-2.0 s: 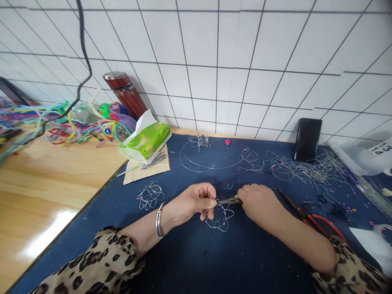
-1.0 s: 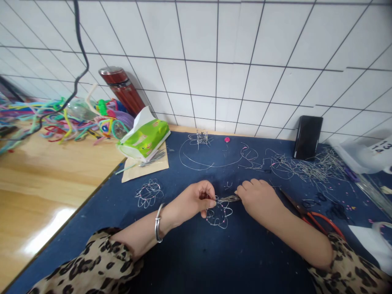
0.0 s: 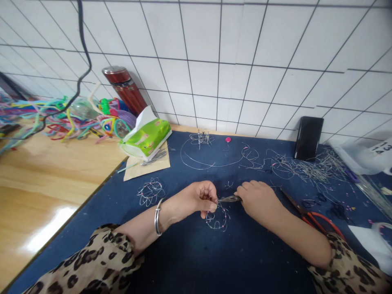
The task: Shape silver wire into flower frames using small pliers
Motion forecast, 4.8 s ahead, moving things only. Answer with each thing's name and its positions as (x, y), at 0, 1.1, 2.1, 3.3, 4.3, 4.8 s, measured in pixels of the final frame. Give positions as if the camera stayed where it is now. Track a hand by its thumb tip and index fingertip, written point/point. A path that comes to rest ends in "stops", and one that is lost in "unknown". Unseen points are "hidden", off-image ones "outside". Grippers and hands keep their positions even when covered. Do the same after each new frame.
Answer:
small metal pliers: (232, 199) (231, 199) (232, 200) (238, 196) (240, 201) (236, 204)
silver wire flower frame: (217, 216) (216, 214) (218, 214) (220, 205) (224, 204) (223, 205)
left hand: (218, 207)/(215, 199) (216, 205)/(215, 200) (217, 202)/(217, 198) (219, 192)/(218, 193) (219, 196)/(218, 198) (213, 196)/(220, 200)
right hand: (241, 193)/(243, 198) (241, 194)/(243, 198) (249, 198)/(246, 202) (231, 208)/(223, 197) (234, 202)/(223, 197) (234, 206)/(223, 200)

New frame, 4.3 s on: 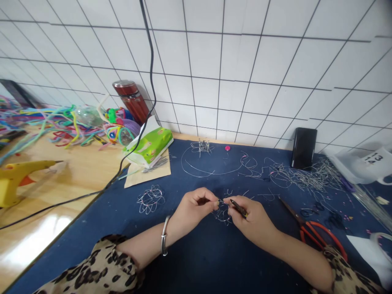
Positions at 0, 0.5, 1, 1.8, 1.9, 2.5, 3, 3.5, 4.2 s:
small metal pliers: (239, 209) (235, 212) (238, 201) (231, 202) (231, 202) (229, 205) (229, 205) stops
silver wire flower frame: (223, 212) (222, 213) (223, 209) (216, 216) (216, 215) (216, 217) stops
right hand: (233, 210)/(222, 205) (233, 214)/(222, 208) (234, 203)/(227, 202) (245, 198)/(241, 197) (245, 198)/(241, 197) (243, 201)/(241, 201) stops

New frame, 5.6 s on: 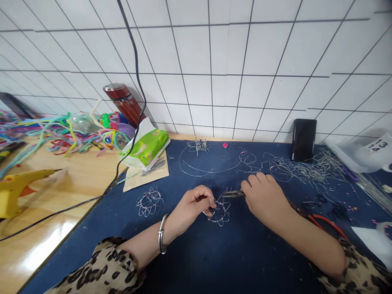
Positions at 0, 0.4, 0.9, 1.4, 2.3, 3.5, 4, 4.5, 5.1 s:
silver wire flower frame: (219, 211) (223, 208) stops

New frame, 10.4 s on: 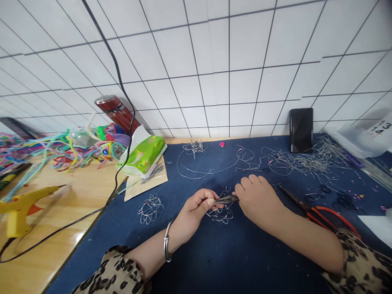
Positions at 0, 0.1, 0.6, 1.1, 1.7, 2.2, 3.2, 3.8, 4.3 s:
small metal pliers: (228, 199) (229, 199) (229, 200) (233, 190) (236, 185) (240, 187) (237, 196) (240, 192) (238, 187)
silver wire flower frame: (220, 208) (221, 208) (221, 209) (218, 209) (203, 191) (201, 190) (204, 207) stops
left hand: (214, 198)/(217, 202) (213, 198)/(216, 202) (215, 199)/(217, 202) (211, 196)/(214, 200) (193, 183)/(198, 185) (191, 182)/(195, 185) (197, 191)/(203, 193) stops
right hand: (241, 192)/(242, 196) (241, 192)/(243, 196) (241, 192)/(243, 197) (239, 191)/(238, 193) (244, 186)/(243, 181) (238, 193)/(251, 181) (238, 204)/(251, 198) (244, 195)/(252, 188) (242, 191)/(251, 186)

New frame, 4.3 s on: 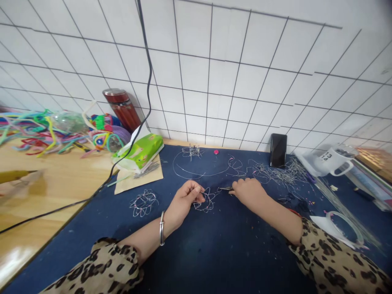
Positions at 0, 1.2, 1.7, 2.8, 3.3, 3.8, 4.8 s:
small metal pliers: (228, 189) (229, 194) (241, 191) (226, 189) (227, 194) (225, 204) (226, 202)
silver wire flower frame: (204, 200) (203, 199) (204, 200) (203, 200) (204, 199) (202, 189) (202, 189)
left hand: (200, 187)/(203, 190) (199, 186)/(203, 189) (200, 187)/(203, 190) (201, 186)/(202, 190) (202, 188)/(204, 189) (208, 198)/(216, 192) (214, 204)/(214, 213)
right hand: (231, 192)/(238, 189) (241, 194)/(240, 195) (247, 195)/(251, 194) (240, 188)/(238, 189) (232, 197)/(234, 198) (221, 219)/(222, 227) (229, 203)/(231, 205)

